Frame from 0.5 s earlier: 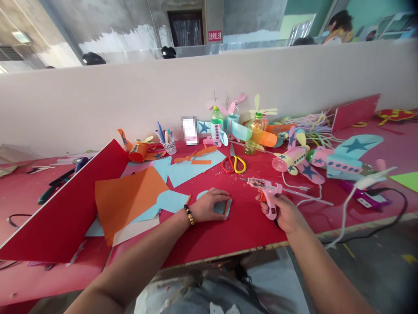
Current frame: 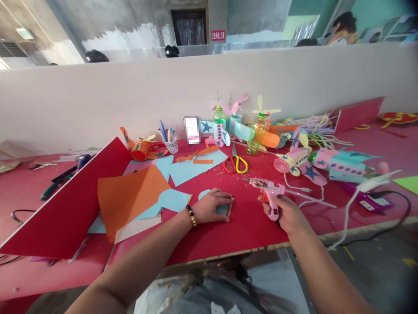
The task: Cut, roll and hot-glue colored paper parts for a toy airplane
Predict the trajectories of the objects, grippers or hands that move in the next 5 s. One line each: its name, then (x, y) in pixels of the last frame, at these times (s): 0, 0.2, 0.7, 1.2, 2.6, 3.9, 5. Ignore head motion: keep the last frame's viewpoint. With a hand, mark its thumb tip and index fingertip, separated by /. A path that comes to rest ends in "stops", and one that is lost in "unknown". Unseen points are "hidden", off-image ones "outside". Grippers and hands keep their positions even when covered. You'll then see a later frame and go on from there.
pink hot glue gun: (271, 194) (271, 193) (272, 211) (261, 202) (256, 200) (254, 214) (272, 195)
right hand: (271, 195)/(266, 195) (270, 195)/(264, 195) (270, 213)/(265, 218) (257, 206)/(257, 212) (253, 207)/(259, 212) (251, 220)/(246, 214) (271, 197)/(267, 201)

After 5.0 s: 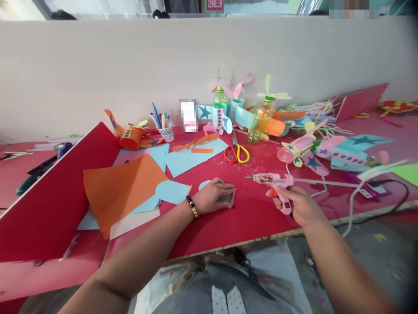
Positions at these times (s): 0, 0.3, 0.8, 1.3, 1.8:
right hand: (277, 187)/(272, 192) (287, 187)/(280, 187) stops

